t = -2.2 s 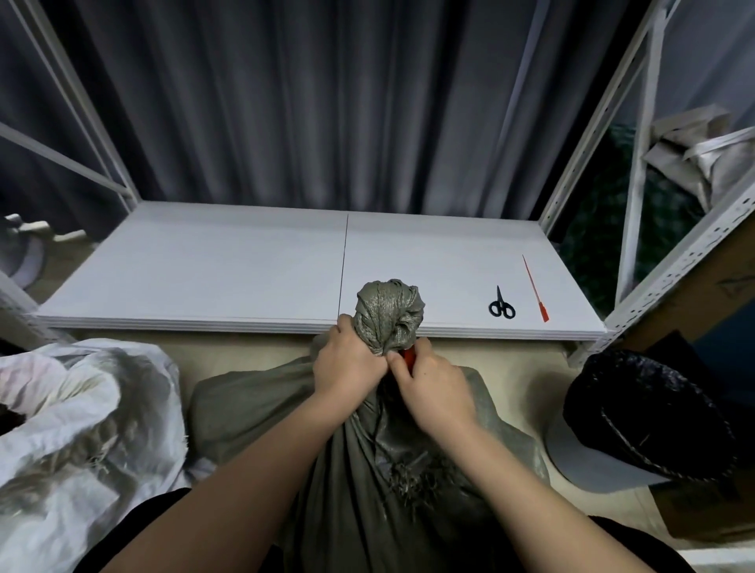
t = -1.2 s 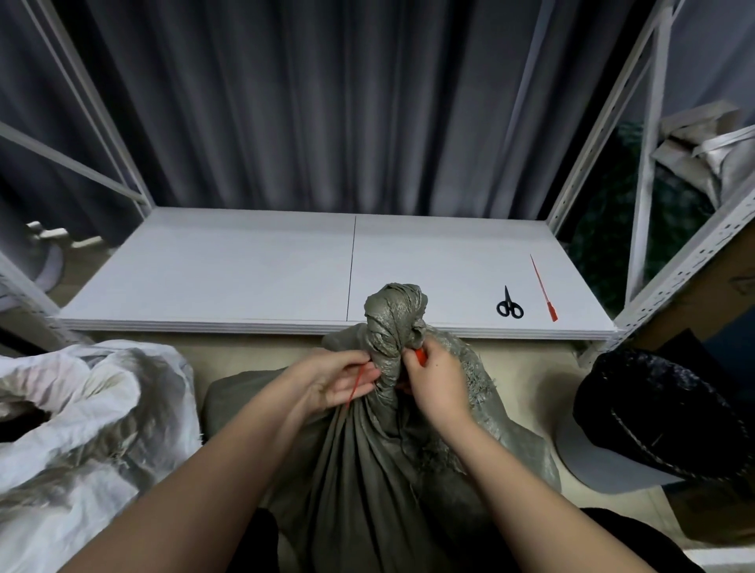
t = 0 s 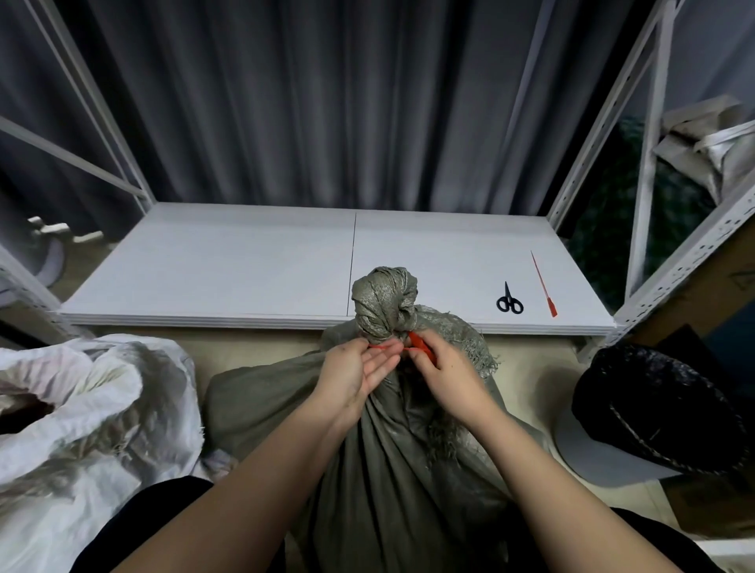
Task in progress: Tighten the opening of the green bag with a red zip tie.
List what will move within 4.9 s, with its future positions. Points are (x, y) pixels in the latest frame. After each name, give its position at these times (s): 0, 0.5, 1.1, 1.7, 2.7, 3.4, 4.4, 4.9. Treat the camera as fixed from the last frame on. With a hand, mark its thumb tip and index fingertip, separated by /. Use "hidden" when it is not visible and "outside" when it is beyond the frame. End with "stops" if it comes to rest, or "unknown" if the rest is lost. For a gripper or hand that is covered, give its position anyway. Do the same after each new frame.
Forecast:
red zip tie: (416, 343) (422, 341) (421, 341) (423, 340) (418, 350) (393, 359) (379, 347) (370, 341)
left hand: (370, 339)/(390, 339) (369, 337)/(379, 328) (369, 339)/(385, 336) (373, 340)/(380, 338) (378, 340)/(379, 343) (386, 345)/(384, 350) (381, 347)/(375, 355) (371, 342)/(365, 346)
right hand: (409, 349)/(404, 342) (422, 351)/(409, 342) (419, 350)/(410, 341) (426, 342)/(424, 331) (423, 341)/(419, 341) (400, 348)/(407, 353) (396, 346)/(401, 363) (397, 349)/(404, 368)

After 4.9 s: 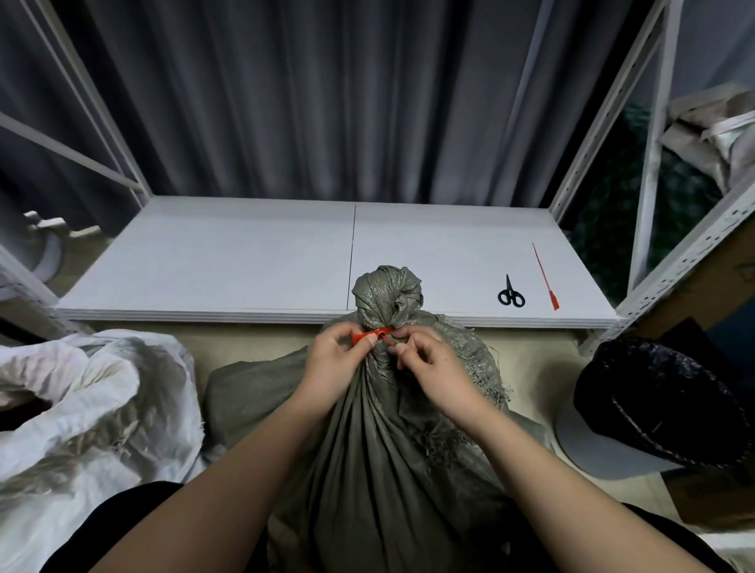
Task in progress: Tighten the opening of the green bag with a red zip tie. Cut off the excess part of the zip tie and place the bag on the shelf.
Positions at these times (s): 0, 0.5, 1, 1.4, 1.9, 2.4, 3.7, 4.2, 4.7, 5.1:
green woven bag: (377, 425) (380, 428) (379, 429) (378, 429) (377, 426) (380, 402) (385, 384) (379, 418) (376, 459) (371, 462)
red zip tie: (370, 336) (380, 346) (382, 343) (375, 341) (371, 338) (378, 320) (377, 320) (365, 350) (332, 399) (324, 407)
black scissors: (510, 293) (510, 293) (510, 293) (510, 293) (510, 293) (510, 293) (498, 303) (466, 328) (392, 402) (370, 396)
left hand: (371, 337)/(365, 341) (385, 342)/(377, 354) (381, 341)/(373, 350) (387, 352)/(395, 367) (391, 344)/(394, 347) (398, 321)/(397, 323) (396, 322)/(398, 321) (384, 354)/(391, 359) (351, 408)/(359, 411) (338, 419)/(349, 424)
right hand: (397, 344)/(404, 363) (392, 342)/(403, 351) (395, 348)/(410, 361) (398, 343)/(388, 355) (387, 355)/(390, 362) (489, 313)/(485, 319) (501, 311)/(515, 314) (448, 329)/(462, 344) (375, 405)/(408, 418) (356, 402)/(390, 408)

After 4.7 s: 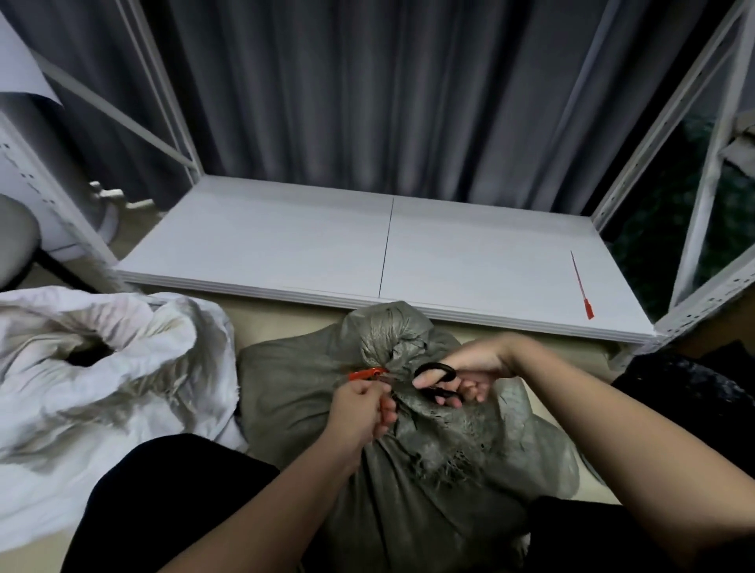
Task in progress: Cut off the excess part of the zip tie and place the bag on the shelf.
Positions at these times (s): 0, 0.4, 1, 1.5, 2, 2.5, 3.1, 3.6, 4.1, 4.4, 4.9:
green woven bag: (401, 437) (399, 440) (399, 438) (399, 437) (398, 438) (399, 437) (404, 401) stops
black scissors: (427, 380) (409, 372) (407, 366) (409, 371) (408, 373) (405, 374) (428, 353) (492, 342) (732, 364) (742, 404) (692, 368)
thin red zip tie tail: hidden hidden hidden hidden hidden hidden (392, 398) (549, 374) (703, 351) (731, 390) hidden
left hand: (385, 384)/(392, 387) (371, 392)/(382, 398) (370, 390)/(381, 395) (370, 385)/(379, 388) (370, 387)/(378, 392) (366, 388)/(378, 390) (398, 378)/(403, 379) (465, 331)/(465, 333) (695, 365)/(713, 364) (702, 390)/(719, 396) (697, 368)/(692, 376)
right hand: (409, 382)/(439, 398) (394, 375)/(422, 388) (400, 374)/(422, 384) (402, 381)/(425, 383) (397, 383)/(422, 385) (391, 386)/(416, 386) (415, 376)/(423, 371) (469, 350)/(472, 357) (698, 372)/(711, 385) (708, 404)/(715, 422) (682, 372)/(678, 384)

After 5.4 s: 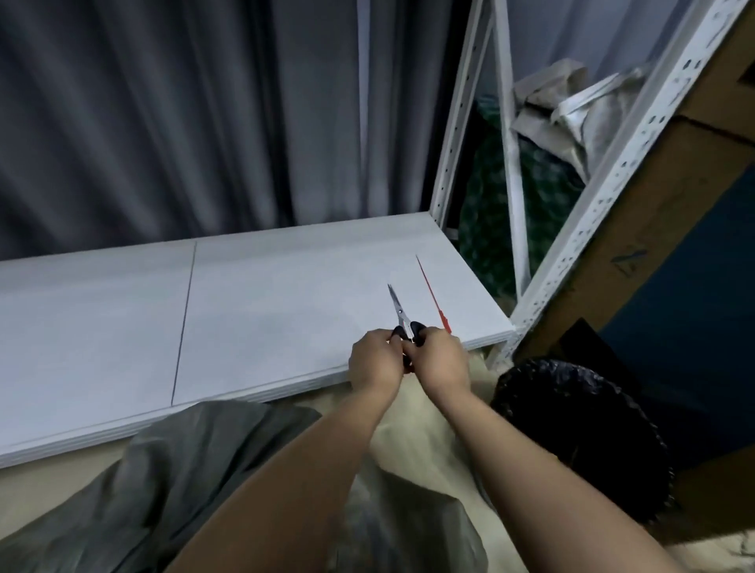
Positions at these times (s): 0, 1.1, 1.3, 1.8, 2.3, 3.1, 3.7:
green woven bag: (201, 502) (201, 502) (201, 502) (201, 502) (264, 559) (229, 551) (136, 437)
left hand: (396, 334)/(410, 347) (419, 343)/(432, 338) (417, 335)/(416, 334) (285, 355)/(286, 364) outside outside outside
right hand: (404, 339)/(411, 351) (420, 333)/(419, 330) (420, 339)/(415, 338) (317, 374)/(314, 390) outside/(193, 520) outside/(60, 565) unknown

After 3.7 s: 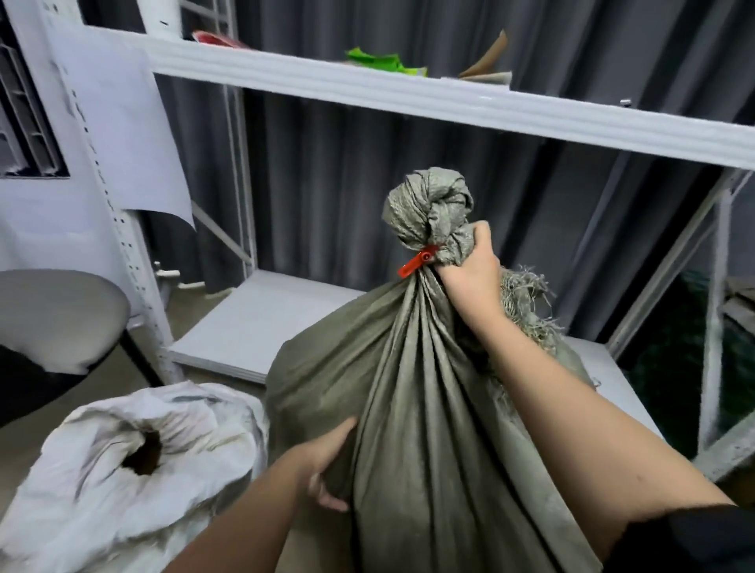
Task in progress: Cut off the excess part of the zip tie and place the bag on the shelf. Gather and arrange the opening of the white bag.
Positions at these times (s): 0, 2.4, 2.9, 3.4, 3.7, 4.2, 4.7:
green woven bag: (425, 408) (286, 294) (270, 294) (266, 285) (269, 291) stops
red zip tie: (416, 261) (280, 236) (265, 237) stops
left hand: (366, 413)/(366, 454) (222, 286)/(219, 292) (214, 301)/(195, 316) (221, 305)/(204, 317) (247, 292)/(238, 300) (262, 338)/(256, 352) (147, 438)/(93, 421)
right hand: (427, 252)/(456, 241) (317, 291)/(346, 312) (300, 297)/(308, 300) (302, 306)/(302, 301) (295, 301)/(294, 301) (302, 340)/(300, 342) (234, 457)/(248, 450)

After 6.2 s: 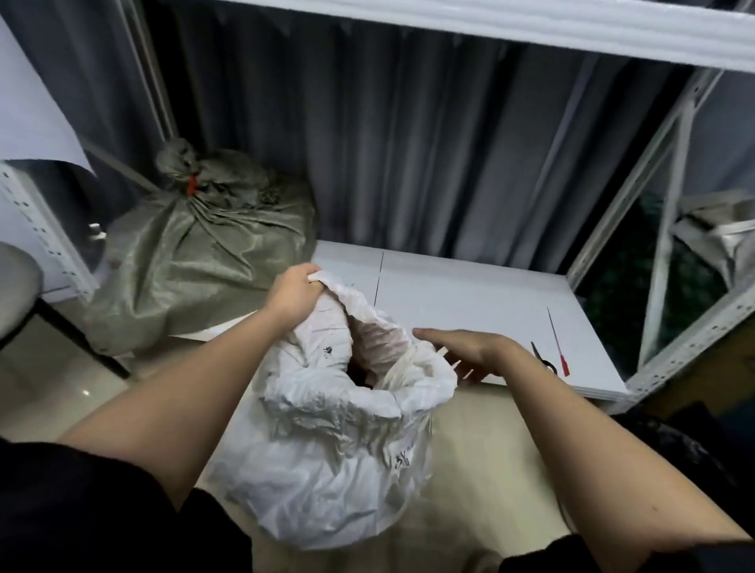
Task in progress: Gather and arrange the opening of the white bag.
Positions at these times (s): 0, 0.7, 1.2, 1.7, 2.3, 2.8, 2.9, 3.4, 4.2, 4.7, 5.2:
white woven bag: (336, 413) (321, 420) (317, 428) (328, 417) (334, 457) (322, 436) (327, 434) (324, 409) (332, 396) (323, 381) (327, 370)
left hand: (317, 282)/(325, 286) (294, 290)/(318, 276) (273, 307)/(296, 305) (315, 291)/(316, 301) (312, 355)/(334, 351) (325, 342)/(344, 349) (334, 339)/(354, 343) (305, 299)/(288, 244) (244, 263)/(231, 266) (215, 213)/(215, 224) (215, 241)/(222, 255)
right hand: (413, 337)/(433, 365) (417, 418)/(419, 415) (394, 406)/(409, 404) (418, 312)/(415, 327) (405, 366)/(434, 370) (378, 340)/(381, 344) (362, 313)/(363, 322) (382, 253)/(361, 247) (437, 237)/(455, 218) (396, 393)/(423, 392) (453, 306)/(445, 325)

